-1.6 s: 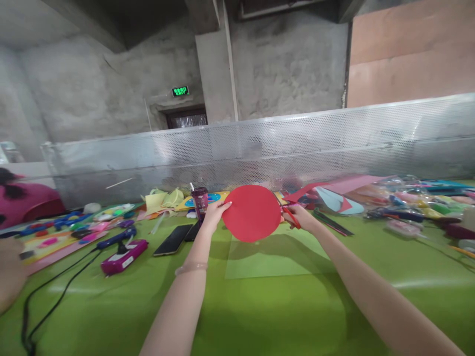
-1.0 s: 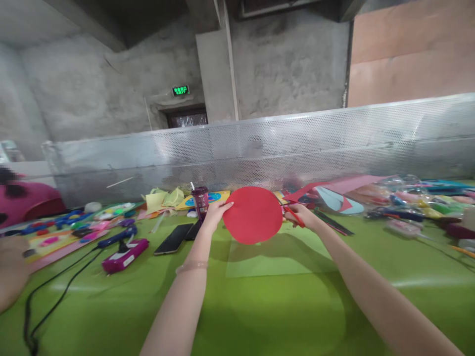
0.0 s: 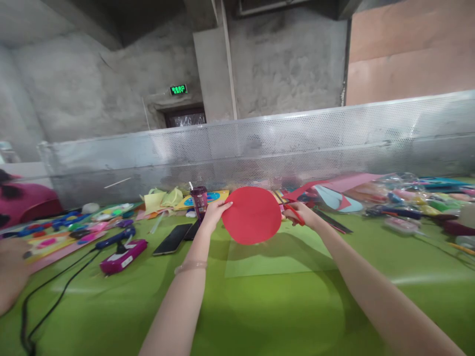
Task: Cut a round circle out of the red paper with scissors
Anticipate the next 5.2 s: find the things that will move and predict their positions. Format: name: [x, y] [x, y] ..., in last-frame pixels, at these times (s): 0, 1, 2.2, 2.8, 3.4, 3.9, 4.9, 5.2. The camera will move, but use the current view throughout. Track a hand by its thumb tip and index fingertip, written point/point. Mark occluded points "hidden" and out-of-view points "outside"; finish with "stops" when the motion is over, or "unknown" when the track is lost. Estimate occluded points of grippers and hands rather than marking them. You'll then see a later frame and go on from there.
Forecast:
red paper circle: [252, 216] [252, 216] [252, 219] [250, 219] [251, 219] [257, 245] [256, 218] [257, 235]
left hand: [232, 202]/[233, 201] [233, 203]/[233, 201] [234, 205]/[234, 203] [233, 204]/[234, 202] [234, 204]/[234, 202] [246, 215]/[247, 215] [239, 203]/[239, 202] [247, 209]/[248, 209]
right hand: [282, 212]/[288, 216] [281, 215]/[283, 218] [282, 216]/[288, 220] [281, 217]/[287, 221] [281, 215]/[290, 219] [278, 205]/[281, 214] [281, 199]/[283, 204] [274, 210]/[277, 211]

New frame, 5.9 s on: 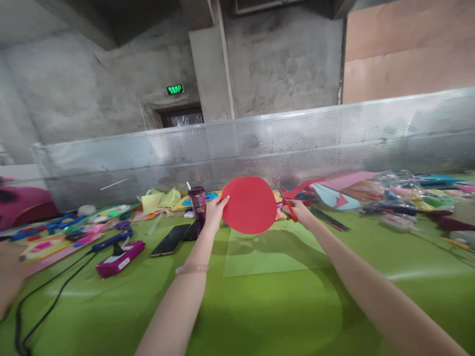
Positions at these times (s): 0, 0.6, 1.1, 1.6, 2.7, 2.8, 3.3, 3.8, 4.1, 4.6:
right hand: [281, 208]/[285, 211] [278, 212]/[277, 214] [277, 213]/[275, 214] [277, 213]/[275, 214] [276, 213]/[274, 214] [276, 213]/[274, 214] [275, 212]/[277, 214] [277, 213]/[275, 214] stops

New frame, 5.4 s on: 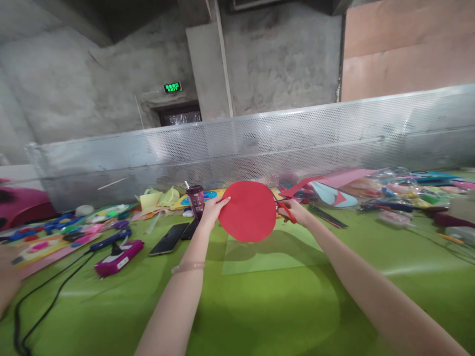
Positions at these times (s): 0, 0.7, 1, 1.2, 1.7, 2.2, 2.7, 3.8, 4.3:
red paper circle: [247, 212] [247, 212] [247, 212] [247, 212] [247, 211] [247, 211] [248, 211] [258, 213] [259, 213]

